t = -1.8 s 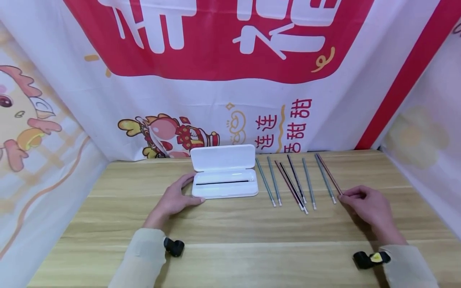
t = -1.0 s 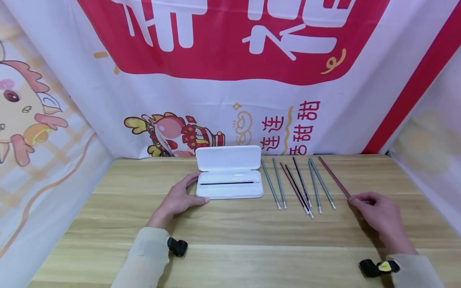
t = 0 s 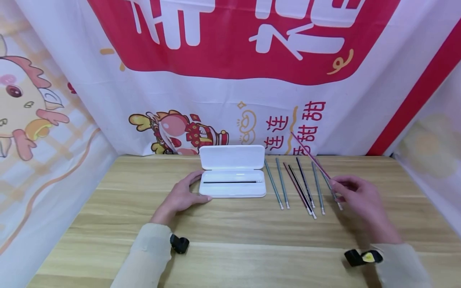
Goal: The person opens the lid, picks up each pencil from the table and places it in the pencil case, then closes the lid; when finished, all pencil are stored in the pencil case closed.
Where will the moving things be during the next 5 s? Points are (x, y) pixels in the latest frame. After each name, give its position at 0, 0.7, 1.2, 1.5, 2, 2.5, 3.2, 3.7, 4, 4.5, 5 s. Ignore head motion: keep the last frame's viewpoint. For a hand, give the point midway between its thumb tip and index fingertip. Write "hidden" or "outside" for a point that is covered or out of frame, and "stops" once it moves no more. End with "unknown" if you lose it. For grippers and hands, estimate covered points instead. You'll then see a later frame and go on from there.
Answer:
red pencil: (312, 158) (278, 153) (260, 161) (252, 166) (241, 172) (236, 178) (232, 179) stops
right hand: (326, 179) (298, 172) (284, 174) (276, 174) (266, 173) (260, 172) (255, 173) (253, 174) (254, 173) (256, 171) (253, 173)

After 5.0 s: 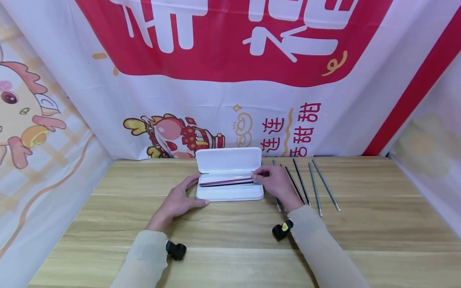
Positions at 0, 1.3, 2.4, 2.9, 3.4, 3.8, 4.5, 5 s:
right hand: (249, 175) (253, 171) (303, 181) (323, 188) (326, 190) (328, 194) (331, 201) (330, 203)

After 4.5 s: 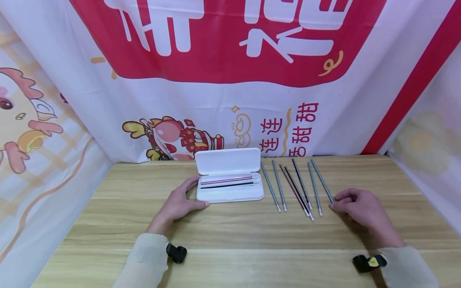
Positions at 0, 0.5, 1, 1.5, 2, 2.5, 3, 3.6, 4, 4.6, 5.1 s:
teal pencil: (323, 183) (327, 183) (326, 183) (326, 183) (327, 184) (328, 184) (332, 171) (333, 161) (328, 161) (290, 152) (279, 157)
right hand: (330, 201) (330, 203) (330, 204) (331, 203) (333, 203) (334, 199) (336, 189) (337, 183) (331, 181) (308, 173) (301, 177)

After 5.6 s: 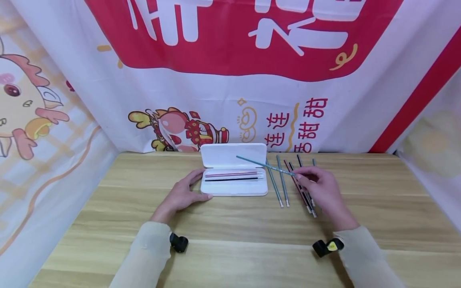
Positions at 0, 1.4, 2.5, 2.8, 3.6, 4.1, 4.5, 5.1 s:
teal pencil: (266, 166) (245, 171) (233, 172) (232, 172) stops
right hand: (292, 172) (269, 165) (255, 167) (255, 167) (263, 161) (286, 168) (295, 176) (314, 191)

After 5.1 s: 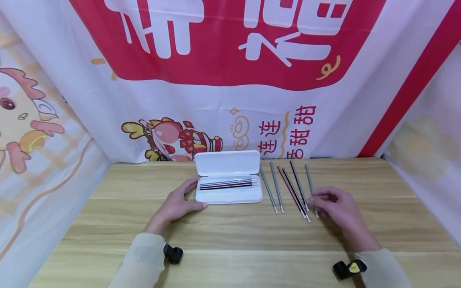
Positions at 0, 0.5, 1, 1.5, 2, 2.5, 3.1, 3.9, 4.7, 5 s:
teal pencil: (311, 189) (311, 189) (315, 190) (314, 187) (312, 186) (313, 183) (307, 175) (265, 166) (249, 179) (250, 179)
right hand: (307, 195) (312, 200) (312, 203) (313, 204) (313, 204) (312, 201) (309, 197) (284, 180) (269, 178) (269, 178)

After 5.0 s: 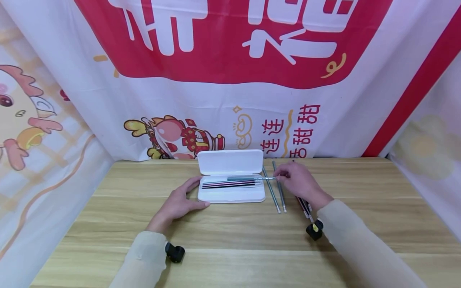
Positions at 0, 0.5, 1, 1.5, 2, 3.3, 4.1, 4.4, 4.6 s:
teal pencil: (253, 178) (241, 178) (233, 177) stops
right hand: (272, 177) (264, 176) (256, 172) (252, 174) (252, 175) (258, 172) (297, 183) (302, 191) (305, 195)

